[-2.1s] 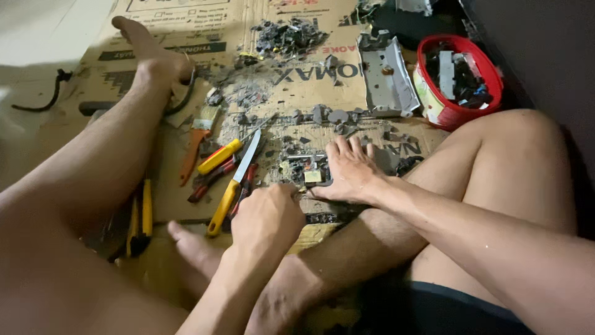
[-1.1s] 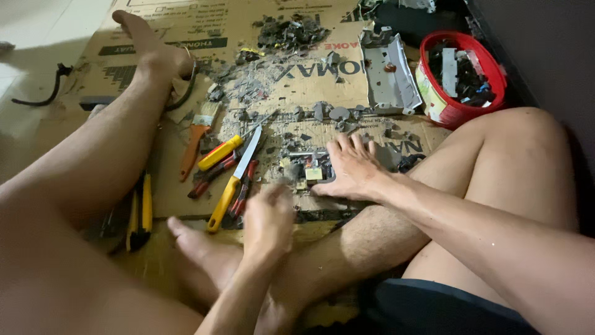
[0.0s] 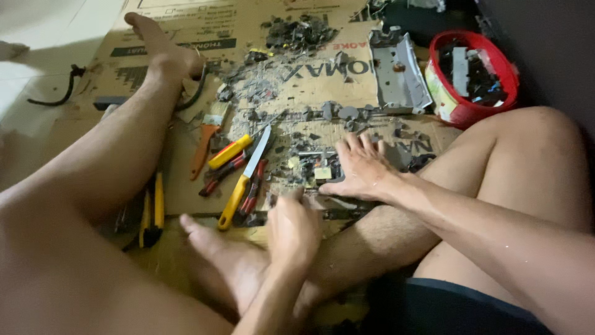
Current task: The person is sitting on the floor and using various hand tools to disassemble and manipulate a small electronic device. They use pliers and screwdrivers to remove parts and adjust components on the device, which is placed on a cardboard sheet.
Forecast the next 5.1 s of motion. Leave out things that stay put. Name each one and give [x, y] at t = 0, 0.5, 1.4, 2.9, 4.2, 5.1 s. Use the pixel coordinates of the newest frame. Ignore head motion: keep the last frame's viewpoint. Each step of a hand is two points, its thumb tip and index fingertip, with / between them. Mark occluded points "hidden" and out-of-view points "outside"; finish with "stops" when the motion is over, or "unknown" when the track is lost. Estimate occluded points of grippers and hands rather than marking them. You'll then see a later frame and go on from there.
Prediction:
gray electronic device with exposed circuit board: [336, 167] [338, 171] [349, 168] [338, 169] [338, 167] [338, 159]
wooden-handled screwdriver: [301, 194] [291, 189] [285, 192] [292, 201] [302, 191] [290, 200]
left hand: [302, 203]/[305, 196] [275, 200]/[288, 199] [288, 194]/[290, 185] [287, 210]/[293, 215] [302, 198]/[305, 187] [242, 197]/[244, 179]
right hand: [320, 192]/[340, 155] [321, 198]/[337, 156] [313, 191]/[308, 171] [317, 200]/[325, 148] [325, 193]/[336, 156] [310, 170]/[333, 143]

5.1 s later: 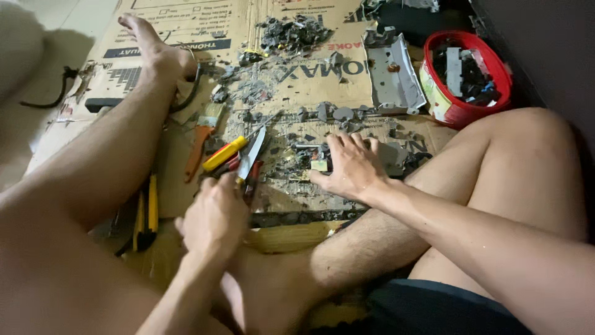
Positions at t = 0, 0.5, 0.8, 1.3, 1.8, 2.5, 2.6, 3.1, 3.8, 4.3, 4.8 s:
gray electronic device with exposed circuit board: [333, 160] [333, 159] [334, 161] [333, 162] [333, 152] [335, 152] [335, 151] [336, 148] [338, 146] [336, 148] [345, 134]
wooden-handled screwdriver: [285, 202] [278, 208] [264, 193] [268, 202] [272, 210] stops
red and black pliers: [236, 169] [236, 169] [236, 169] [236, 169] [236, 169] [249, 167] [249, 165] [247, 168] [263, 177] [257, 174] [286, 183]
yellow-handled knife: [241, 178] [241, 178] [241, 178] [241, 178] [244, 175] [167, 176] stops
left hand: [236, 199]/[238, 180] [280, 200]/[288, 194] [274, 195]/[280, 188] [267, 193]/[273, 188] [251, 194]/[239, 185] [250, 183]/[233, 168] [252, 183]/[229, 170] [247, 174]/[230, 181] [263, 191]/[251, 197] [247, 184]/[240, 181] [307, 177]/[306, 192]
right hand: [304, 171]/[328, 144] [306, 177]/[327, 142] [305, 177]/[326, 144] [304, 180]/[324, 144] [305, 166]/[326, 132] [306, 165]/[328, 130] [305, 164]/[328, 130] [307, 158]/[332, 128] [309, 155]/[335, 125] [309, 158]/[332, 128] [317, 142]/[343, 114]

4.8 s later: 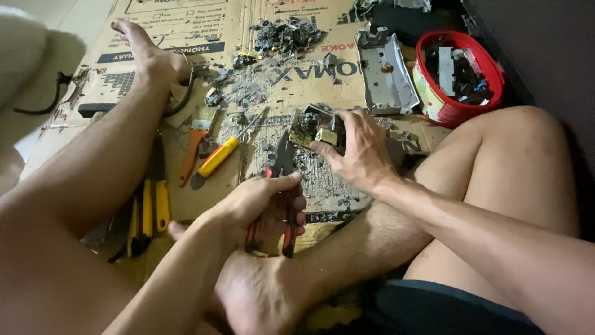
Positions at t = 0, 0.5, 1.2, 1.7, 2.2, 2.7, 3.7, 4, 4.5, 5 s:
gray electronic device with exposed circuit board: [339, 134] [328, 162] [341, 164] [347, 165] [347, 165] [339, 165] [340, 171] [338, 171] stops
wooden-handled screwdriver: [268, 212] [268, 212] [268, 212] [268, 212] [268, 212] [268, 212] [283, 172] [285, 174] [291, 169] [285, 154]
red and black pliers: [279, 186] [278, 173] [278, 182] [260, 192] [266, 199] [236, 181] hidden hidden hidden [231, 186]
left hand: [302, 179]/[302, 194] [303, 180]/[292, 198] [280, 193]/[269, 195] [265, 203]/[253, 206] [267, 209]/[254, 204] [245, 191]/[221, 179] [276, 179]/[280, 185] [279, 180]/[282, 185] [283, 168]/[283, 178] [290, 154]/[275, 154]
right hand: [311, 143]/[337, 114] [303, 182]/[313, 142] [327, 158]/[315, 149] [356, 133]/[354, 134] [469, 74]/[465, 74] [310, 193]/[326, 146] [323, 196]/[327, 155] [320, 197]/[328, 158] [324, 196]/[326, 156] [317, 195]/[325, 157]

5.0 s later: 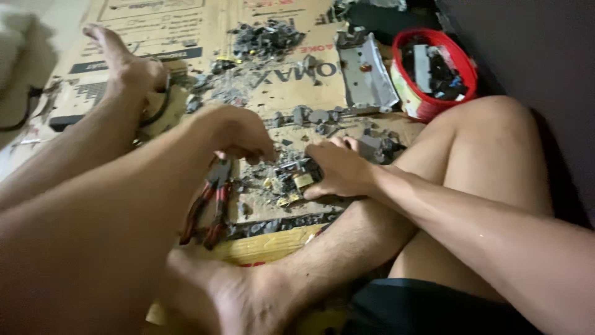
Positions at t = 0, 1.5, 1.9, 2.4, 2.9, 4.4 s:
wooden-handled screwdriver: [267, 158] [268, 178] [264, 167] [272, 177] hidden [268, 199]
left hand: [272, 158]/[257, 159] [264, 179]/[268, 181] [266, 165]/[263, 163] [268, 184]/[268, 188] [305, 197]/[287, 195] [272, 200]/[276, 188]

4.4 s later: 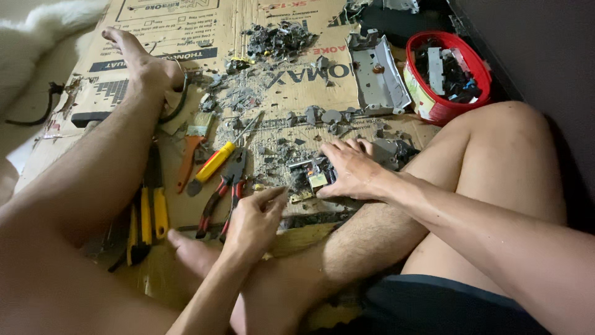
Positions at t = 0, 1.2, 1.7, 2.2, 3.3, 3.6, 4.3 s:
wooden-handled screwdriver: [281, 196] [283, 192] [293, 183] [304, 174] [300, 192] [284, 194] [281, 200]
left hand: [285, 197]/[289, 187] [284, 195]/[285, 186] [298, 202]/[303, 205] [314, 187]/[307, 190] [292, 193]/[305, 189] [279, 200]/[284, 186] [275, 197]/[278, 194]
right hand: [318, 195]/[323, 158] [320, 195]/[326, 158] [322, 193]/[323, 160] [309, 186]/[324, 157] [321, 194]/[323, 158] [307, 194]/[310, 150] [307, 202]/[312, 161]

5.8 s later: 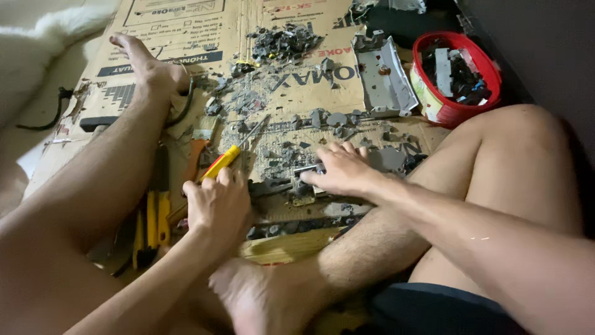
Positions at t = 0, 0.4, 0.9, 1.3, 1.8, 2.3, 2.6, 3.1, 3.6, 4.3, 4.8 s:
red and black pliers: [244, 194] [253, 191] [252, 190] [251, 192] [263, 221] [267, 225] [279, 222] [281, 205] [285, 203] [235, 196] [235, 196]
left hand: [230, 196]/[229, 188] [235, 197]/[237, 183] [242, 193]/[239, 186] [247, 200]/[239, 197] [284, 209]/[273, 216] [292, 208]/[287, 213] [292, 203]/[295, 209] [300, 210]/[295, 216] [300, 213]/[294, 221] [315, 174]/[313, 169] [331, 173]/[332, 170]
right hand: [298, 172]/[317, 164] [324, 200]/[325, 159] [316, 203]/[320, 160] [315, 202]/[319, 160] [319, 199]/[319, 159] [316, 200]/[317, 154] [316, 199]/[319, 154] [317, 170]/[315, 142] [330, 156]/[326, 156] [334, 166]/[333, 156] [349, 176]/[331, 141]

